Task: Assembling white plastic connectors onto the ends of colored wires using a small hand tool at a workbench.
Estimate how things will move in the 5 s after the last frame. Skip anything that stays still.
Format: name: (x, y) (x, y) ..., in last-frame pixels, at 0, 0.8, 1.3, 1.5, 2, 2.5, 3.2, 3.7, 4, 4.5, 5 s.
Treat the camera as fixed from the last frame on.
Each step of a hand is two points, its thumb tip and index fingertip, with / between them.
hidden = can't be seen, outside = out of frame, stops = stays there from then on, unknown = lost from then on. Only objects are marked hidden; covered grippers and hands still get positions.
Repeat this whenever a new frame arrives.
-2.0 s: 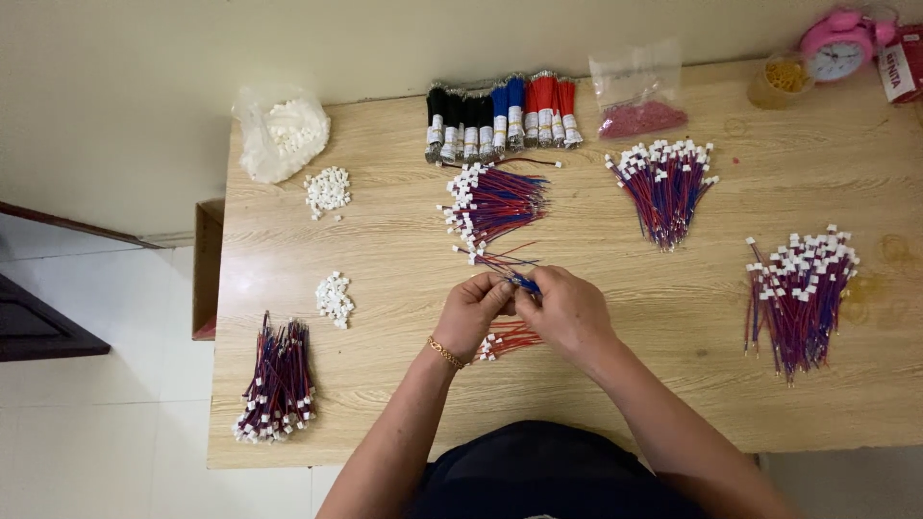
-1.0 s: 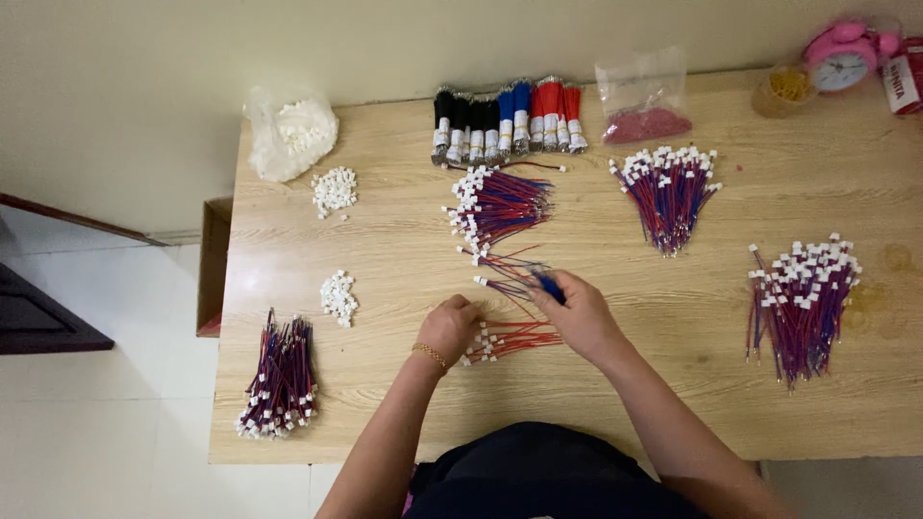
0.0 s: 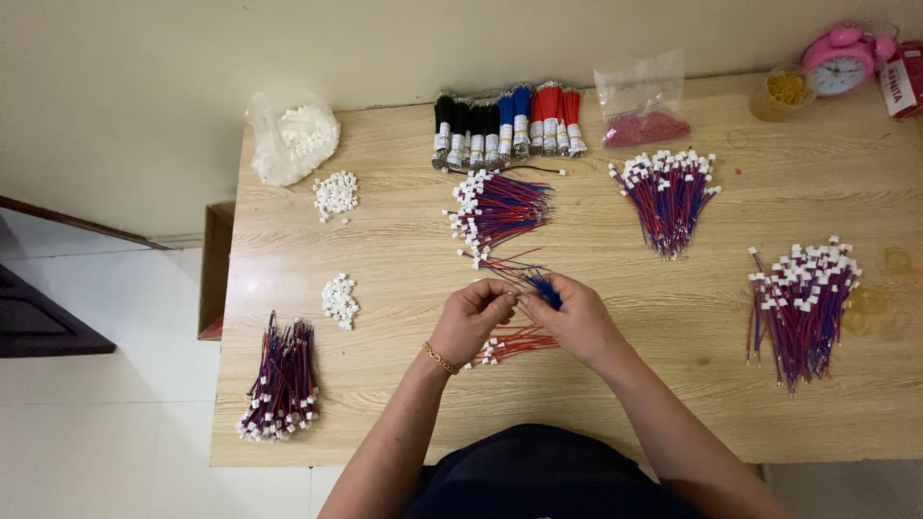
bunch of blue wires: (545, 291) (545, 290) (539, 291) (540, 283) (596, 265) (540, 292) stops
red wire with white connector: hidden hidden hidden hidden hidden (504, 329) (504, 312) (517, 303) (520, 295) stops
left hand: (512, 299)/(515, 292) (506, 288)/(517, 285) (512, 294)/(517, 291) (512, 286)/(516, 282) (488, 332)/(487, 318) (485, 329)/(482, 325) (485, 319)/(490, 314) (511, 301)/(510, 295) (510, 294)/(511, 291) (504, 297)/(513, 283) (507, 296)/(509, 280)
right hand: (526, 299)/(526, 292) (528, 300)/(536, 294) (527, 300)/(536, 293) (523, 296)/(530, 292) (586, 274)/(584, 274) (530, 302)/(532, 303) (527, 299)/(526, 301) (521, 306)/(527, 304) (527, 290)/(531, 307) (527, 295)/(535, 288) (526, 298)/(532, 291)

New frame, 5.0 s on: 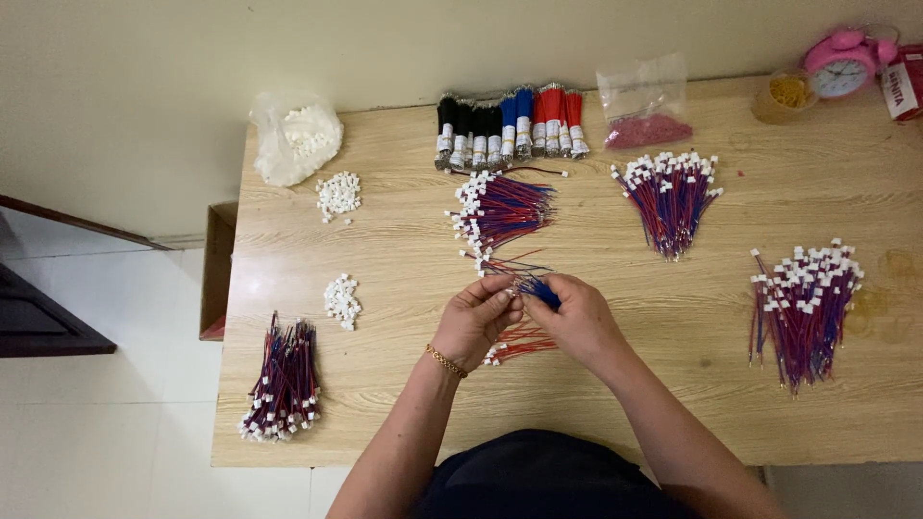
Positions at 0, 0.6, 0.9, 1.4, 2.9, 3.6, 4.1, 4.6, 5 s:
bunch of blue wires: (544, 293) (533, 278) (598, 247) (539, 295) stops
red wire with white connector: hidden hidden hidden (483, 331) (534, 285) (518, 293) stops
left hand: (509, 297)/(511, 281) (508, 283)/(509, 271) (480, 300)/(489, 284) (456, 333)/(452, 328) (510, 296)/(512, 291) (501, 289)/(515, 284) stops
right hand: (528, 299)/(534, 292) (518, 283)/(526, 286) (584, 247)/(576, 249) (517, 298)/(518, 297) (521, 300)/(525, 298) stops

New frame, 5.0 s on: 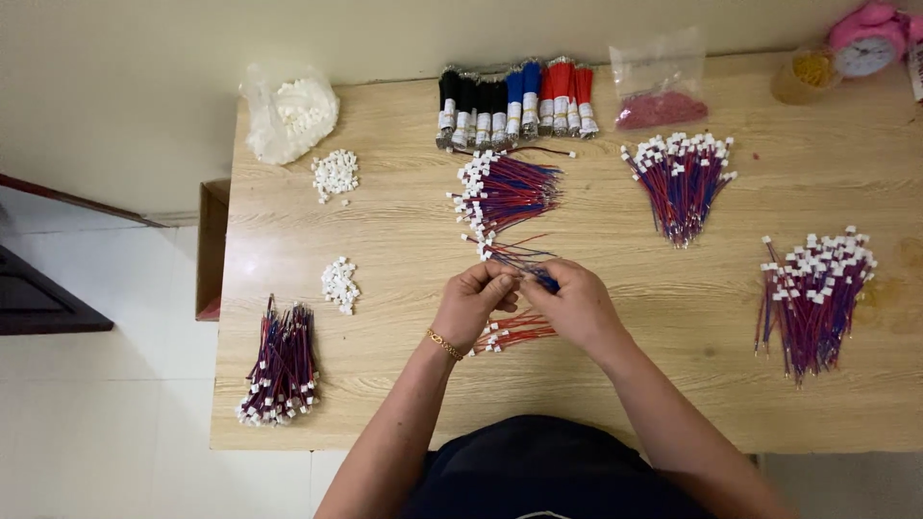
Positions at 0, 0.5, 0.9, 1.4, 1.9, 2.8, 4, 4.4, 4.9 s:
bunch of blue wires: (545, 281) (540, 270) (621, 230) (525, 290) (524, 293) (531, 291) (527, 285) (612, 237) (525, 290)
red wire with white connector: hidden hidden hidden (510, 318) (513, 300) (514, 292) (515, 291) (522, 284) hidden
left hand: (510, 277)/(514, 274) (512, 271)/(516, 268) (494, 288)/(493, 269) (491, 317)/(488, 316) (507, 299)/(507, 291) (499, 293)/(506, 286) (508, 291)/(513, 286) (486, 291)/(486, 277) (481, 315)/(478, 308)
right hand: (528, 285)/(533, 280) (523, 271)/(526, 273) (614, 231)/(601, 235) (526, 291)/(520, 296) (522, 302)/(520, 299) (518, 296)/(526, 285) (516, 293)/(526, 290) (597, 238)/(585, 242) (528, 297)/(524, 299)

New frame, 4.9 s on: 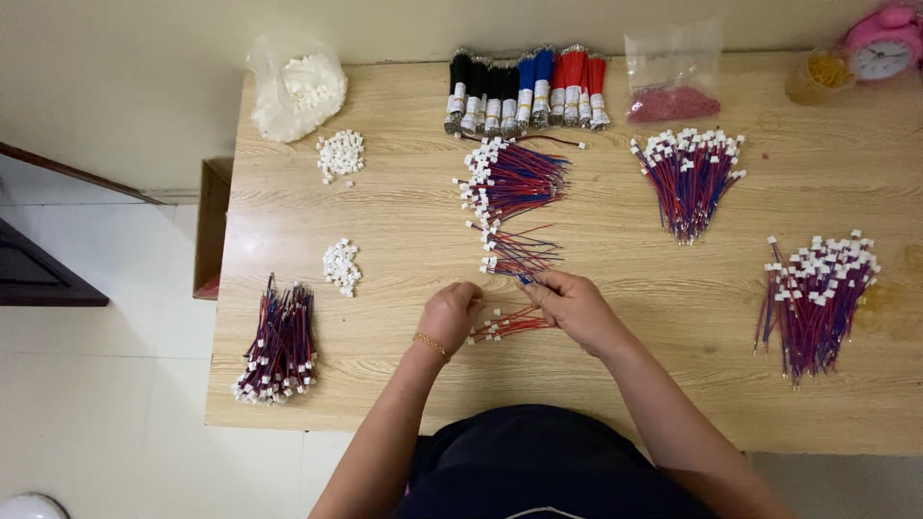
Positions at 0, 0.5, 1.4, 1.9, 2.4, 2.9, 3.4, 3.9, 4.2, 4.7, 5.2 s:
bunch of blue wires: (529, 280) (533, 281) (537, 278) (551, 273) (546, 277) (545, 280) (542, 282) (547, 276) (544, 282) (550, 278) (552, 278)
red wire with white connector: (502, 301) (541, 272) (550, 270) (528, 280) stops
left hand: (482, 304)/(480, 297) (516, 281)/(515, 272) (519, 280)/(519, 275) (512, 279)/(519, 272) (509, 276)/(515, 266) (509, 278)/(514, 264) stops
right hand: (532, 286)/(527, 288) (530, 285)/(528, 286) (527, 285)/(527, 290) (536, 277)/(545, 269) (531, 283)/(539, 274) (531, 285)/(537, 280) (527, 287)/(537, 279) (525, 287)/(533, 278) (526, 292)/(532, 288) (535, 282)/(535, 278) (535, 284)/(540, 280)

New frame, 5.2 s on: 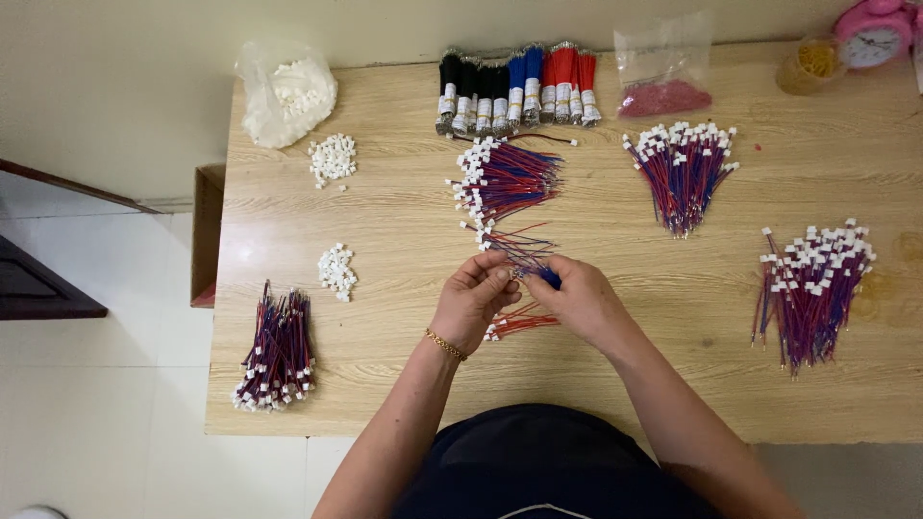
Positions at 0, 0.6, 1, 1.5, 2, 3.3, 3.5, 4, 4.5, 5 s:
red wire with white connector: (518, 277) (540, 312) (520, 280) (518, 278) (518, 276) (511, 268) hidden hidden hidden hidden
red wire with white connector: hidden hidden hidden hidden hidden (512, 303) (511, 293) (524, 295) (524, 285) (519, 283)
left hand: (505, 274)/(504, 257) (513, 276)/(514, 273) (506, 275)/(511, 268) (505, 275)/(508, 267) (506, 273)/(507, 262) (496, 312)/(496, 308) (494, 309)/(495, 308) (517, 290)/(513, 280) (520, 286)/(521, 275) (509, 286)/(511, 268)

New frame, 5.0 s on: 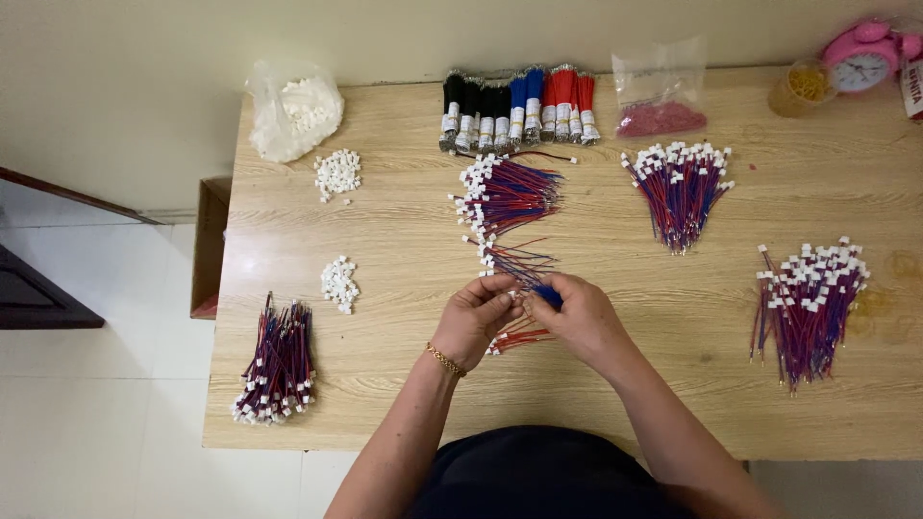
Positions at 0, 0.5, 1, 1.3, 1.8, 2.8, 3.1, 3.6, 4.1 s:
bunch of blue wires: (547, 294) (543, 295) (539, 292) (601, 247) (551, 282) (547, 292) stops
red wire with white connector: hidden hidden hidden hidden (521, 325) (518, 299) stops
left hand: (511, 298)/(512, 281) (513, 297)/(512, 280) (516, 295)/(515, 281) (491, 287)/(495, 276) (505, 344)/(496, 335) (506, 297)/(509, 283) stops
right hand: (527, 299)/(535, 292) (528, 300)/(538, 289) (519, 295)/(529, 287) (585, 238)/(575, 238) (539, 287)/(538, 289) (529, 298)/(530, 297) stops

